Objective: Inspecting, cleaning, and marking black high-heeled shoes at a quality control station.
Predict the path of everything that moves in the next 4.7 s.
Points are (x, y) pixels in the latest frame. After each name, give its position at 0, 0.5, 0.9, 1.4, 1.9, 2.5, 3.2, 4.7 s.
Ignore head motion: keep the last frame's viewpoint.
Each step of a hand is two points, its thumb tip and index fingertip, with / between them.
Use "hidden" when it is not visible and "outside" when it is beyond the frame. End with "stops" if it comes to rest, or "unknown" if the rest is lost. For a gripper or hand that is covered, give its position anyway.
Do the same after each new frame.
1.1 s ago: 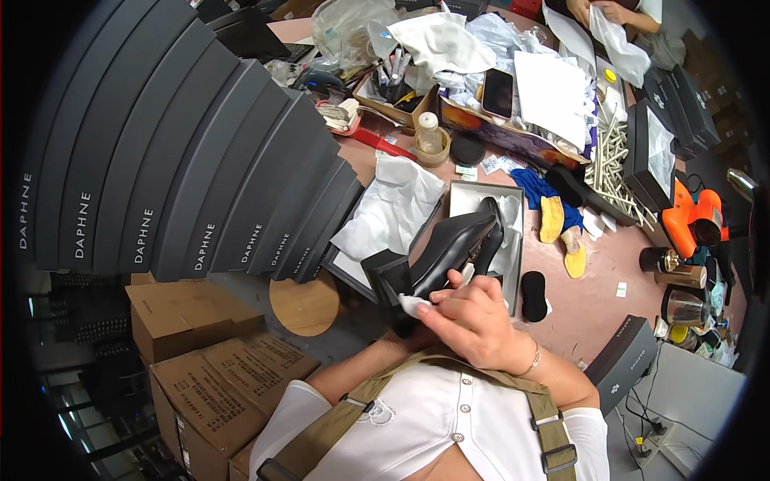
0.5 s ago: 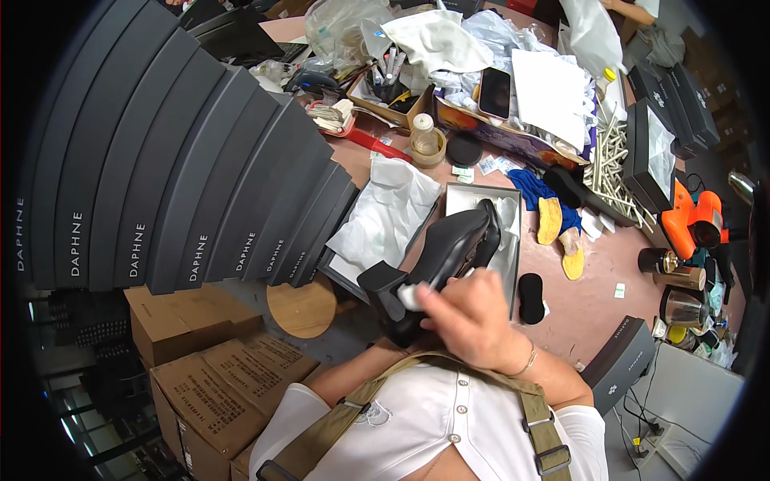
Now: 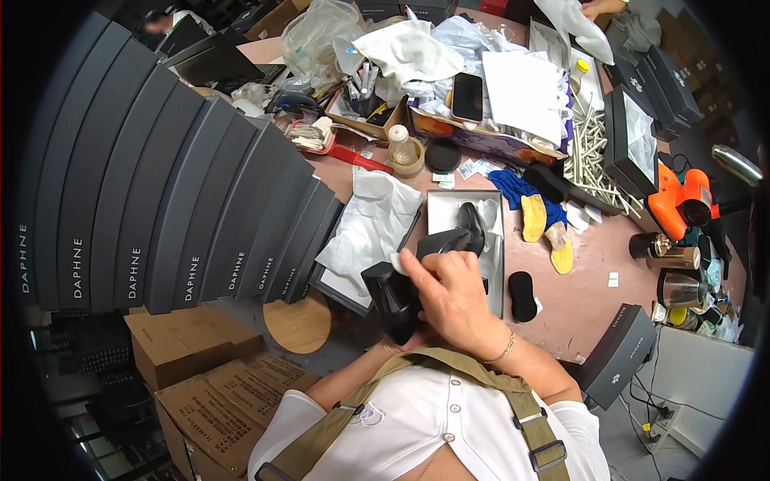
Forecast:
black high-heeled shoe: (407, 279) (421, 274) (407, 298) (395, 279) (381, 292) (369, 233) (374, 254) (376, 261)
black high-heeled shoe: (472, 228) (472, 228) (472, 228) (472, 228) (472, 228) (472, 228) (487, 278) (470, 307)
white cleaning cloth: (399, 262) (538, 241) (564, 238) stops
black shoe-polishing sponge: (522, 296) (522, 296) (517, 301) (434, 283) (435, 293) (522, 268) (560, 278) (560, 278)
left hand: (403, 291)/(427, 282) (390, 281)/(431, 267) (378, 288)/(418, 273) (401, 279)/(415, 276) (375, 276)/(398, 275) (384, 262)/(369, 241) (359, 262)/(374, 252) (439, 311)/(436, 271)
right hand: (418, 300)/(396, 267) (562, 224)/(562, 202) (500, 271)/(505, 265) (455, 314)/(440, 288) (437, 314)/(425, 295) (512, 271)/(528, 249) (487, 286)/(477, 264) (467, 317)/(450, 310)

